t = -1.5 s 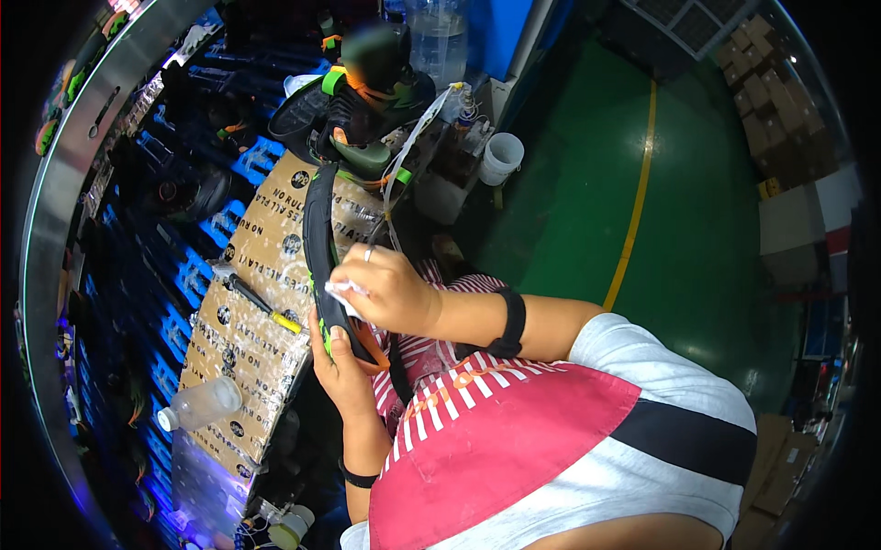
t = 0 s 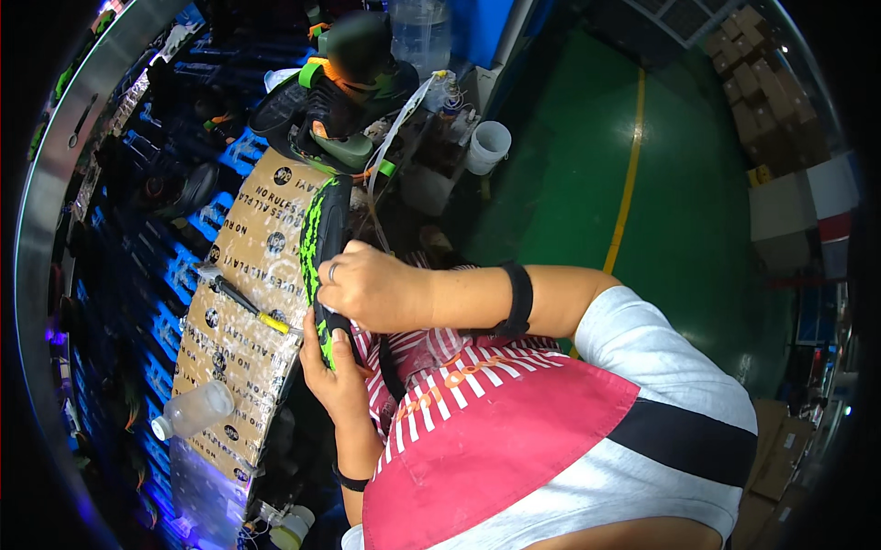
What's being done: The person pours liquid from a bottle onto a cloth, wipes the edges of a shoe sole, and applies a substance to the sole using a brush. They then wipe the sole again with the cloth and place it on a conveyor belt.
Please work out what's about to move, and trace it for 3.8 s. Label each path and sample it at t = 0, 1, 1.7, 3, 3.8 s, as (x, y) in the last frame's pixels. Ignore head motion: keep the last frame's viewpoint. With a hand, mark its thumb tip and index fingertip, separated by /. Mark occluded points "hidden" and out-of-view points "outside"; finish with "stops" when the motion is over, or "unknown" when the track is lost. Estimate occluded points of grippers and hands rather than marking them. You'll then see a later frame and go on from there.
black sole with orange and green trim: (326, 268) (328, 267) (328, 267) (301, 270) (325, 270)
white cloth: (325, 296) (341, 309) (340, 286) (344, 273) (325, 292)
left hand: (337, 335)/(311, 313) (337, 335)/(312, 313) (332, 336)/(311, 313) (308, 335)/(312, 309) (338, 338)/(320, 314)
right hand: (341, 306)/(338, 301) (343, 304)/(333, 296) (342, 285)/(332, 274) (336, 269)/(325, 255) (338, 291)/(322, 277)

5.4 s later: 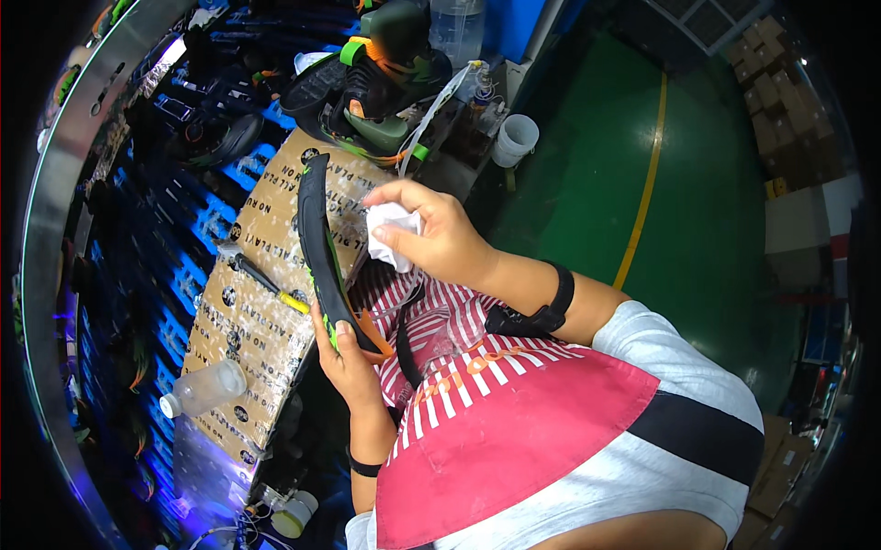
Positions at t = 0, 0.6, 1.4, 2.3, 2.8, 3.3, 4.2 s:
black sole with orange and green trim: (324, 261) (349, 251) hidden hidden hidden hidden hidden
white cloth: (392, 234) (352, 292) (358, 220) (350, 229) stops
dark shoe upper on green last: (402, 48) (402, 48) (402, 48) (377, 56) (165, 147) (119, 247) (164, 241)
left hand: (340, 325)/(320, 302) (355, 320)/(340, 299) unknown
right hand: (381, 239)/(368, 204) (360, 291)/(353, 282) (349, 226)/(347, 143) (471, 218)/(459, 189) (470, 215)/(457, 189) (466, 214)/(449, 191) (434, 225)/(413, 205)

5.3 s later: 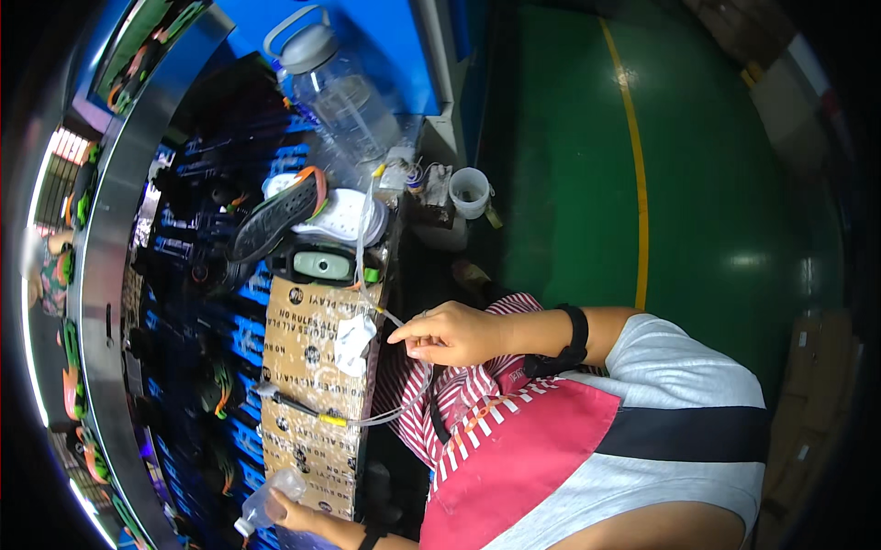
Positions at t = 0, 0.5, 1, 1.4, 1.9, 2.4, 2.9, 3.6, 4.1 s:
white cloth: (354, 344) (354, 344) (354, 344) (354, 344) (354, 344) (354, 344) (352, 330) (377, 86) (413, 119)
small clear bottle with white cap: (271, 500) (234, 230) (332, 135) (354, 137) (340, 146) stops
left hand: (270, 484)/(263, 498) (241, 237)/(215, 224) (341, 148)/(314, 131) (364, 162)/(342, 139) (330, 180)/(324, 175) (176, 333)/(174, 309) (251, 508)/(241, 488) (256, 485)/(249, 471) (268, 462)/(256, 450)
right hand: (415, 352)/(394, 340) (457, 312)/(440, 293) (490, 280)/(477, 256) (493, 269)/(481, 247) (477, 283)/(463, 264) (385, 358)/(369, 346) (362, 344)/(363, 337) (392, 79)/(386, 66) (420, 129)/(413, 128)

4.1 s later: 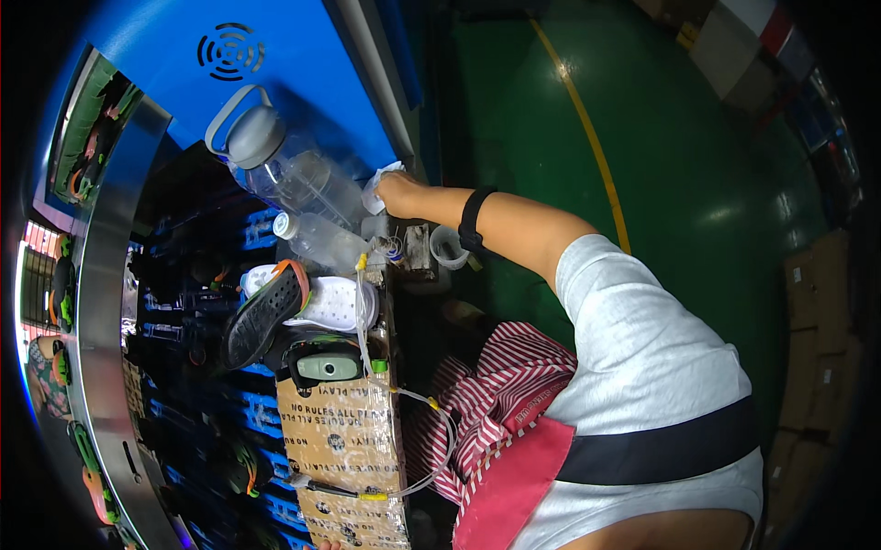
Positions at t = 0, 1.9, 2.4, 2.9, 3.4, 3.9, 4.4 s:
black sole with orange and green trim: (62, 289) (62, 289) (62, 289) (62, 289) (75, 444) (118, 515) outside
right hand: (388, 198)/(380, 198) (397, 404)/(356, 406) (317, 504)/(293, 503) (282, 508)/(263, 514) (297, 432)/(271, 431) (191, 535)/(139, 435) outside/(140, 537)

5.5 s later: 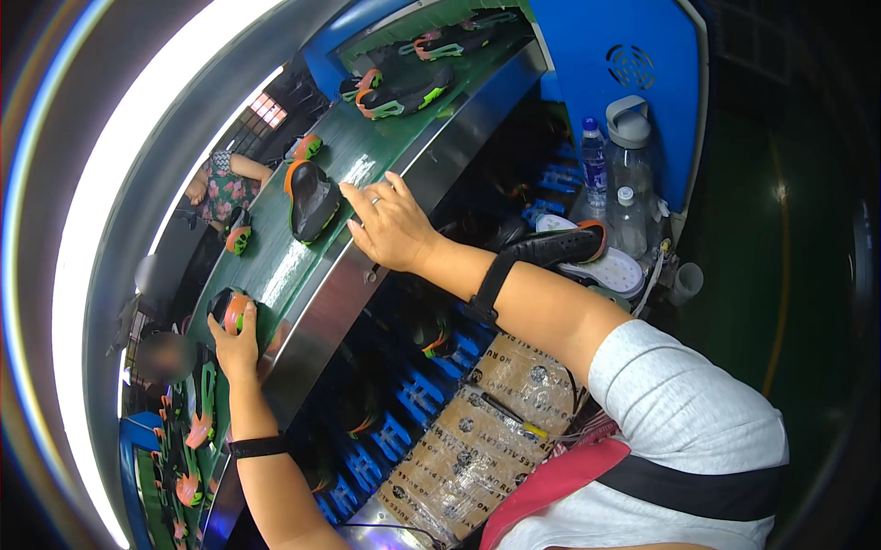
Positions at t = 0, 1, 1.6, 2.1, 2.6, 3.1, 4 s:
black sole with orange and green trim: (231, 311) (197, 396) stops
black sole with orange and green trim: (312, 201) (291, 213) (286, 276) (439, 512) (454, 517) (448, 533) (451, 527)
black and yellow brush with hose: (504, 411) (504, 411) (504, 411) (504, 411) (494, 402) (500, 396) (500, 393)
left hand: (249, 305)/(208, 311) (198, 396)/(185, 410) (311, 488)/(295, 439) (423, 549)/(423, 494) (451, 528)/(448, 493) outside/(432, 516) (437, 549)/(434, 520)
right hand: (354, 225)/(349, 183) (287, 257)/(293, 169) (325, 274)/(357, 153) (516, 524)/(477, 463) (518, 427)/(501, 400) (524, 411)/(504, 384) (517, 408)/(518, 399)

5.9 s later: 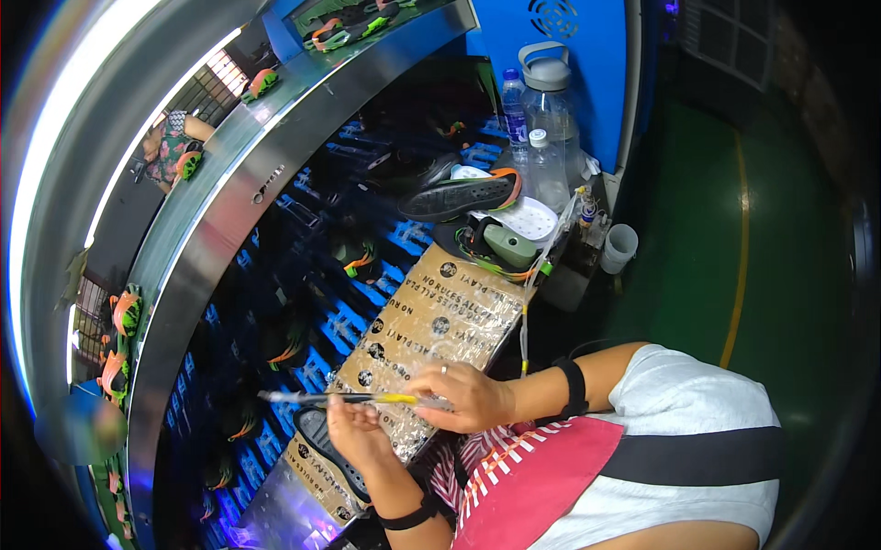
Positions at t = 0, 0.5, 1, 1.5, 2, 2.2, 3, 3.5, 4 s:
black sole with orange and green trim: (330, 451) (330, 451) (339, 456) (339, 455) (344, 453) (345, 456) (369, 449) stops
black and yellow brush with hose: (344, 397) (411, 391) (422, 220) (412, 215) (432, 175) (453, 153) (335, 395) (359, 385) (367, 401)
left hand: (335, 398)/(346, 404) (415, 384)/(432, 379) (360, 507)/(337, 511) (351, 495)/(363, 483) (359, 483)/(369, 444) (365, 489)/(374, 444) (376, 470)/(398, 434) (374, 466)/(381, 442) (377, 465)/(383, 439)
right hand: (422, 421)/(406, 399) (422, 377)/(406, 368) (449, 218)/(433, 223) (443, 214)/(427, 215) (471, 205)/(441, 213) (482, 211)/(453, 216) (353, 389)/(331, 372) (369, 380)/(355, 371) (375, 405)/(362, 391)

